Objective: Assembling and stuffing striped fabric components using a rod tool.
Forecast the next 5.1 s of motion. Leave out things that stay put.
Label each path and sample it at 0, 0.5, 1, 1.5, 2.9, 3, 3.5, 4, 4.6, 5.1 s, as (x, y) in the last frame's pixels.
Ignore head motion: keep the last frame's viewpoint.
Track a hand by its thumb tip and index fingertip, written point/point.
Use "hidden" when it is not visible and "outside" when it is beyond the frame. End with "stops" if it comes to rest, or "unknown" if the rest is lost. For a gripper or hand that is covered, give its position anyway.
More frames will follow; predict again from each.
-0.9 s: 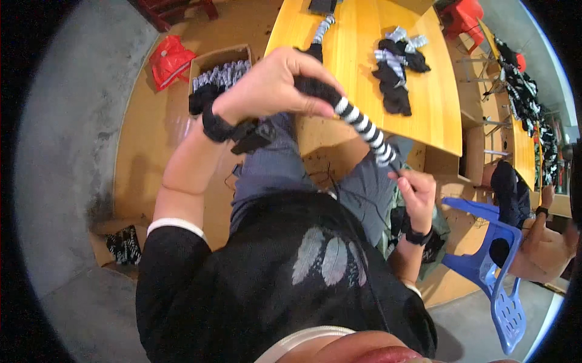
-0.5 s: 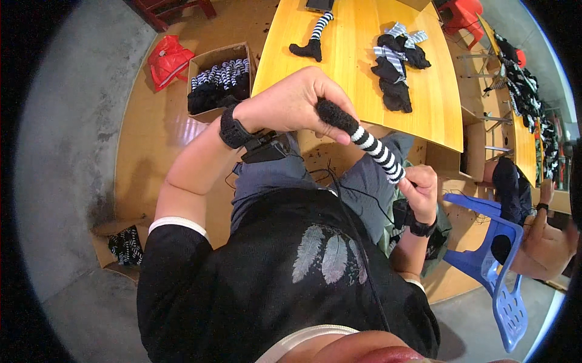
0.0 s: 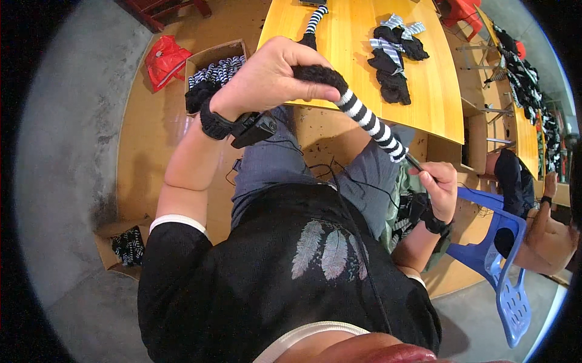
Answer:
black-and-white striped fabric leg with black boot: (355, 109) (360, 99) (370, 112) (355, 93) (358, 105) (356, 102) (354, 106) (340, 97) (343, 94) (336, 82)
thin black rod: (413, 162) (408, 157) hidden hidden hidden hidden hidden hidden hidden (371, 139)
left hand: (334, 99)/(331, 87) (339, 96)/(339, 78) (355, 114)/(348, 113) (339, 84)/(334, 91) (362, 119)/(352, 124) (361, 116)/(346, 125) (353, 106)/(324, 124) (332, 78)/(330, 88) (343, 74)/(351, 92) (320, 68)/(314, 76)
right hand: (421, 175)/(414, 172) (411, 166)/(405, 164) (397, 162)/(391, 163) (394, 157)/(389, 154) (382, 149)/(382, 154) (378, 148)/(380, 155) (374, 153)/(372, 152) (363, 149)/(361, 148) (354, 144)/(345, 146) (382, 149)/(377, 151)

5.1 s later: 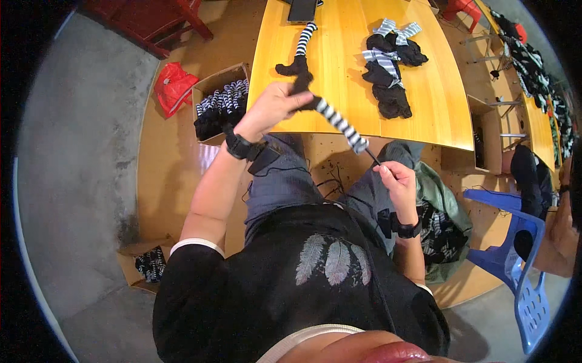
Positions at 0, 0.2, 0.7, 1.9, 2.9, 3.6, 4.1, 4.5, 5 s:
black-and-white striped fabric leg with black boot: (325, 109) (296, 54) (300, 47) (289, 52) stops
thin black rod: (373, 157) (423, 121) (441, 115) hidden (424, 105) stops
inside-out pale striped fabric leg with black boot: hidden hidden hidden (401, 85) (331, 119) (335, 117) (335, 115) (330, 113) (334, 110)
left hand: (310, 93)/(306, 102) (278, 45)/(282, 48) (299, 78)/(299, 60) (341, 126)/(337, 95) (331, 142)/(326, 131) (332, 145)/(336, 133) (331, 145)/(334, 139) (333, 145)/(333, 142) (341, 149)/(336, 145)
right hand: (384, 167)/(380, 169) (421, 159)/(412, 161) (439, 139)/(446, 131) (422, 65)/(415, 60) (352, 136)/(353, 129) (345, 141)/(346, 136) (346, 142)/(345, 137) (340, 148)/(339, 142) (345, 144)/(348, 133)

